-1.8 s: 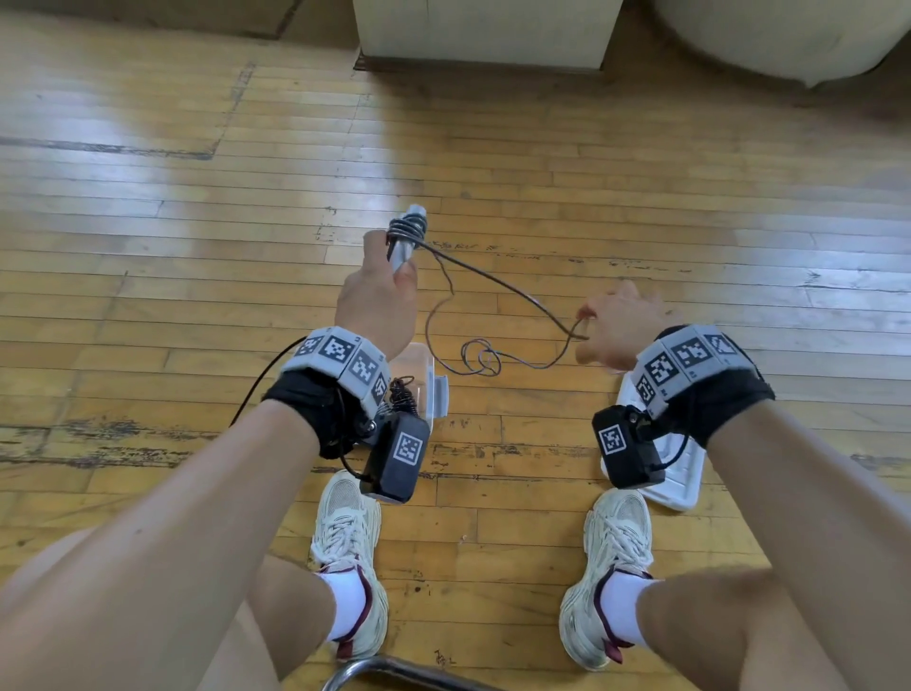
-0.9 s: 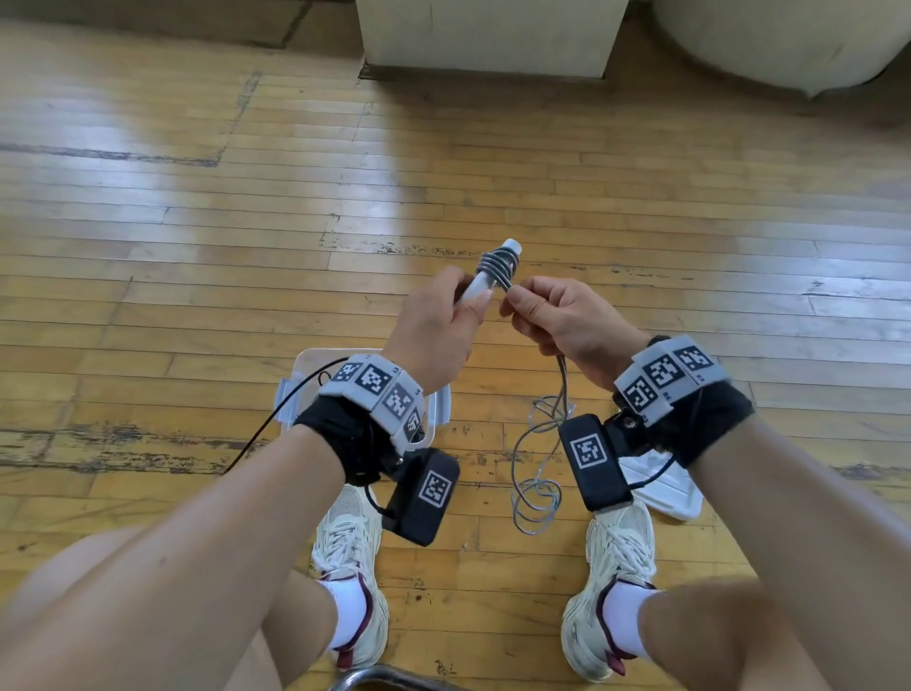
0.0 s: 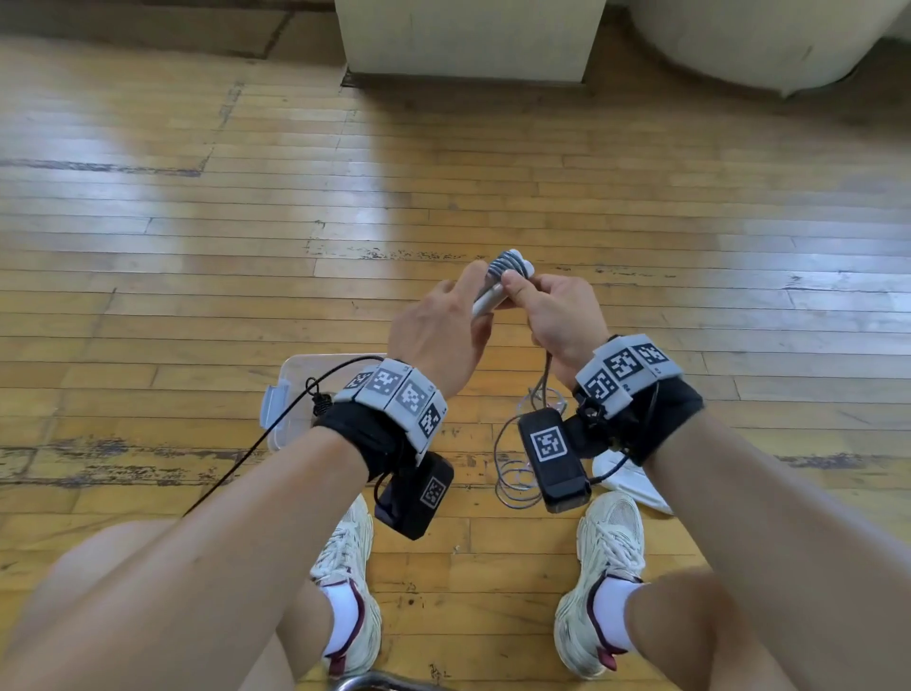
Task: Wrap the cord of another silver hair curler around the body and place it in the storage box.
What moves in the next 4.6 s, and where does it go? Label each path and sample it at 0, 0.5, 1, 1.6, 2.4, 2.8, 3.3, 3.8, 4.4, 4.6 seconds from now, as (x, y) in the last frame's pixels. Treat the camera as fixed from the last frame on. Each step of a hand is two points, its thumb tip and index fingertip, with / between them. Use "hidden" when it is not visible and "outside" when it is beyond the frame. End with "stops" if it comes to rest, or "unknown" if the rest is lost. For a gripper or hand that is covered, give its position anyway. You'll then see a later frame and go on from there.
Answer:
silver hair curler with gray cord: (495, 288) (479, 285) (476, 287) (481, 286) (476, 280) (471, 291) (478, 292) (475, 290) (470, 279) (471, 280)
left hand: (488, 307)/(485, 271) (471, 295)/(459, 299) (463, 278)/(492, 296) (471, 311)/(451, 288) (460, 277)/(472, 310) (458, 276)/(482, 316) (469, 318)/(458, 292) (483, 307)/(468, 296) (457, 276)/(476, 304) (458, 270)/(486, 303)
right hand: (511, 268)/(500, 292) (505, 283)/(508, 284) (493, 279)/(489, 276) (488, 276)/(487, 286) (489, 285)/(494, 297) (488, 276)/(490, 285) (480, 278)/(490, 301) (487, 283)/(502, 290) (486, 283)/(492, 289) (486, 279)/(482, 271)

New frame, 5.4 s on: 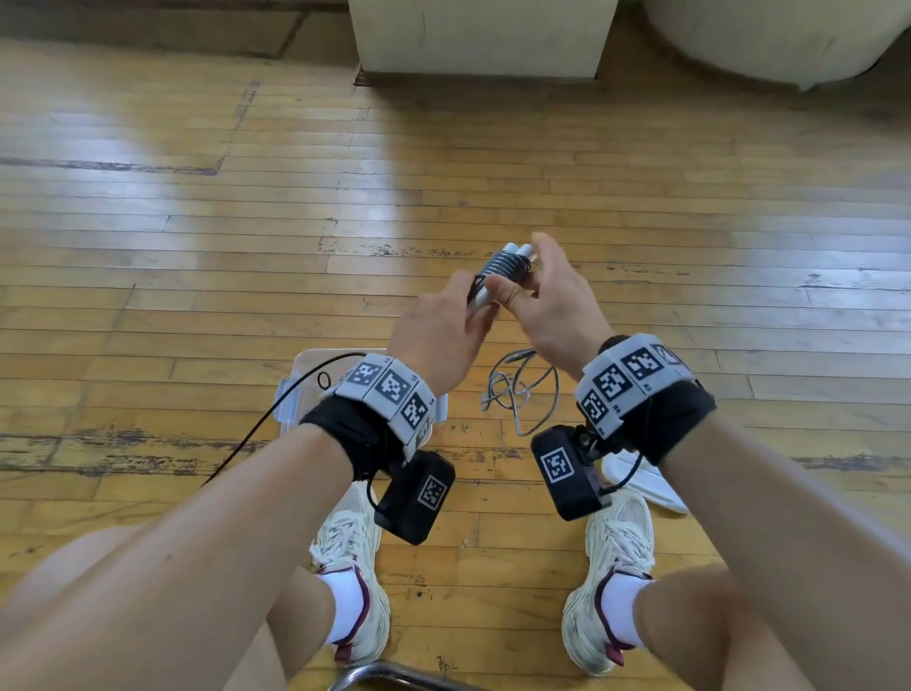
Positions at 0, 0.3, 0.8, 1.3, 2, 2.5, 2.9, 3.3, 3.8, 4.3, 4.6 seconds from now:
silver hair curler with gray cord: (494, 282) (490, 282) (468, 262) (479, 267) (535, 274) (564, 271) (531, 271) (522, 263) (509, 261) (504, 264) (494, 266)
left hand: (498, 297)/(472, 297) (497, 297)/(479, 305) (466, 270)/(451, 289) (469, 256)/(494, 297) (536, 287)/(515, 285) (544, 260)/(573, 296) (537, 315)/(505, 281) (518, 277)/(490, 284) (494, 269)/(511, 299) (490, 264)/(512, 294) (485, 313)/(467, 272)
right hand: (490, 273)/(521, 249) (498, 267)/(519, 253) (493, 273)/(494, 281) (500, 259)/(499, 240) (541, 267)/(556, 260) (578, 266)/(575, 261) (533, 265)/(552, 255) (521, 249)/(542, 248) (523, 280)/(519, 291) (511, 267)/(531, 235) (498, 268)/(527, 238)

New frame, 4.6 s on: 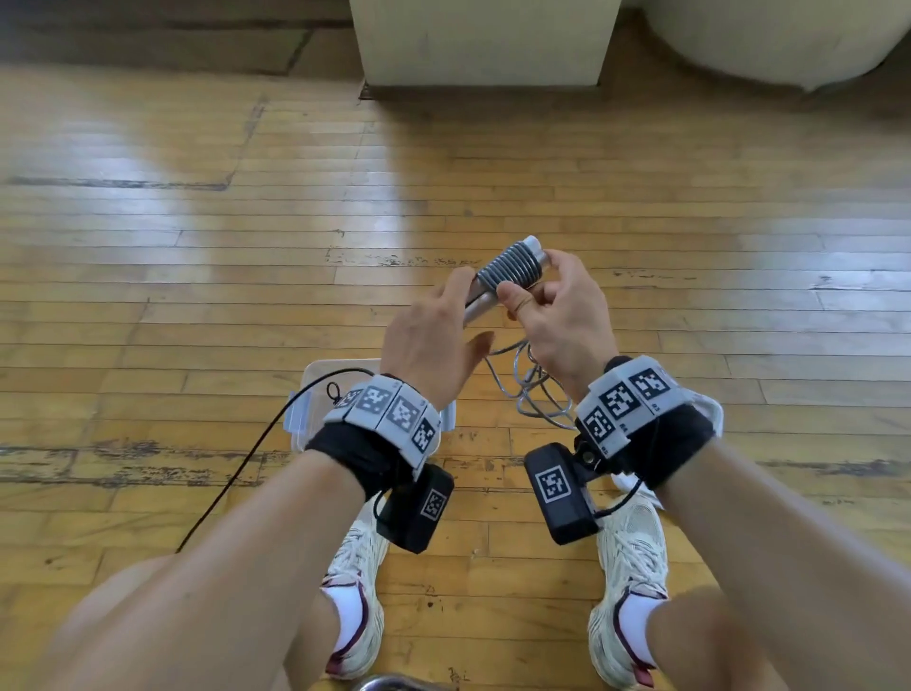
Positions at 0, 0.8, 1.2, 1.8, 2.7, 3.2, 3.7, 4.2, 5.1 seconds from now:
left hand: (491, 326)/(472, 286) (479, 270)/(495, 300) (488, 280)/(500, 308) (478, 296)/(459, 298) (508, 328)/(483, 308) (477, 300)/(462, 315) (468, 273)/(499, 311) (496, 327)/(474, 311) (467, 277)/(491, 311)
right hand: (503, 281)/(530, 250) (501, 273)/(509, 266) (503, 276)/(520, 258) (500, 287)/(515, 288) (507, 294)/(519, 300) (496, 297)/(502, 300) (504, 288)/(499, 286) (505, 291)/(514, 293) (496, 287)/(492, 285)

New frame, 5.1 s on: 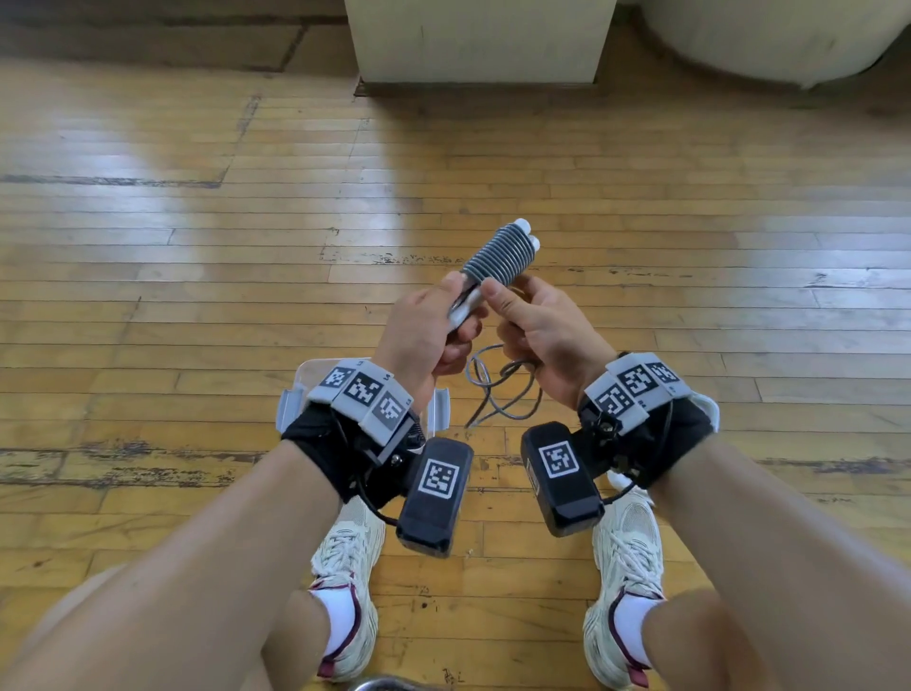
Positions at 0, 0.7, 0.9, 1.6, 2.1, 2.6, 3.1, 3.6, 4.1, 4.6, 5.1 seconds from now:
silver hair curler with gray cord: (492, 268) (493, 280) (488, 275) (489, 274) (501, 290) (477, 269) (487, 268) (502, 269) (481, 327) (461, 290) (466, 308)
left hand: (458, 274)/(483, 309) (483, 306)/(462, 315) (472, 294)/(461, 324) (453, 280)/(483, 316) (493, 314)/(461, 315) (451, 278)/(449, 316) (444, 275)/(471, 307) (471, 286)/(500, 332) (480, 351)/(492, 284) (482, 313)/(477, 273) (481, 323)/(472, 293)
right hand: (489, 284)/(485, 283) (489, 300)/(490, 302) (486, 292)/(496, 295) (487, 289)/(493, 286) (488, 297)/(495, 305) (488, 300)/(477, 319) (479, 294)/(477, 320) (497, 293)/(489, 288) (499, 329)/(488, 344) (508, 299)/(491, 304) (502, 306)/(489, 324)

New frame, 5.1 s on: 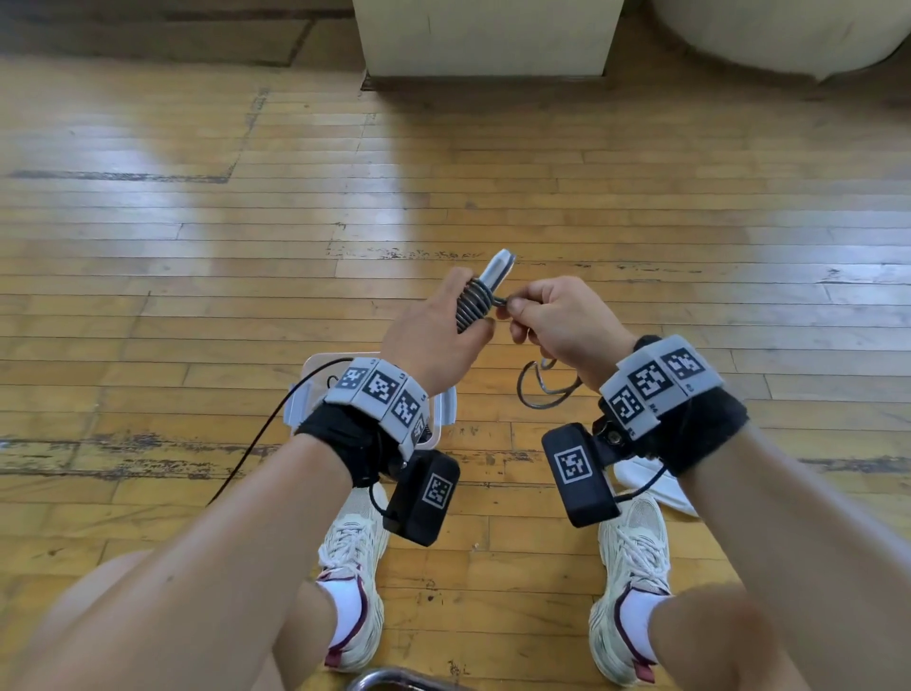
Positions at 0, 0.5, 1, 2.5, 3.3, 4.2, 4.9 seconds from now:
silver hair curler with gray cord: (474, 301) (473, 319) (470, 320) (483, 313) (498, 321) (487, 328) (488, 335)
left hand: (489, 316)/(480, 286) (471, 274)/(487, 302) (468, 274)/(484, 301) (492, 320)/(495, 324) (512, 352)/(502, 297) (478, 350)/(482, 310) (510, 341)/(508, 312)
right hand: (510, 299)/(497, 317) (490, 296)/(496, 316) (486, 292)/(499, 312) (520, 310)/(504, 318) (506, 289)/(514, 325) (514, 345)/(500, 352) (510, 301)/(500, 327)

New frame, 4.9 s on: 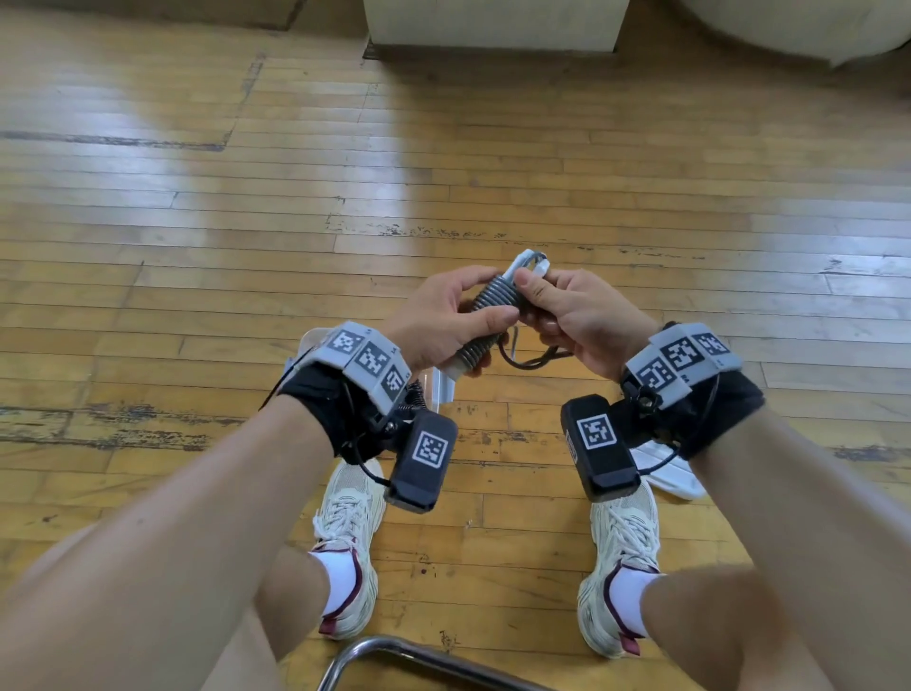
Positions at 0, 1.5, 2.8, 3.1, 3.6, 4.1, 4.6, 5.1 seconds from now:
silver hair curler with gray cord: (492, 309) (478, 296) (494, 294) (485, 295) (464, 292) (456, 319) (478, 292) (459, 284)
left hand: (515, 315)/(514, 287) (500, 315)/(497, 273) (501, 294)/(512, 273) (505, 312)/(502, 273) (486, 316)/(477, 278) (454, 326)/(465, 295) (501, 315)/(495, 269) (484, 307)/(476, 266)
right hand: (516, 275)/(505, 301) (511, 302)/(500, 316) (508, 271)/(504, 307) (502, 270)/(497, 311) (497, 310)/(488, 324) (515, 300)/(508, 311) (493, 319)/(489, 313) (500, 296)/(478, 302)

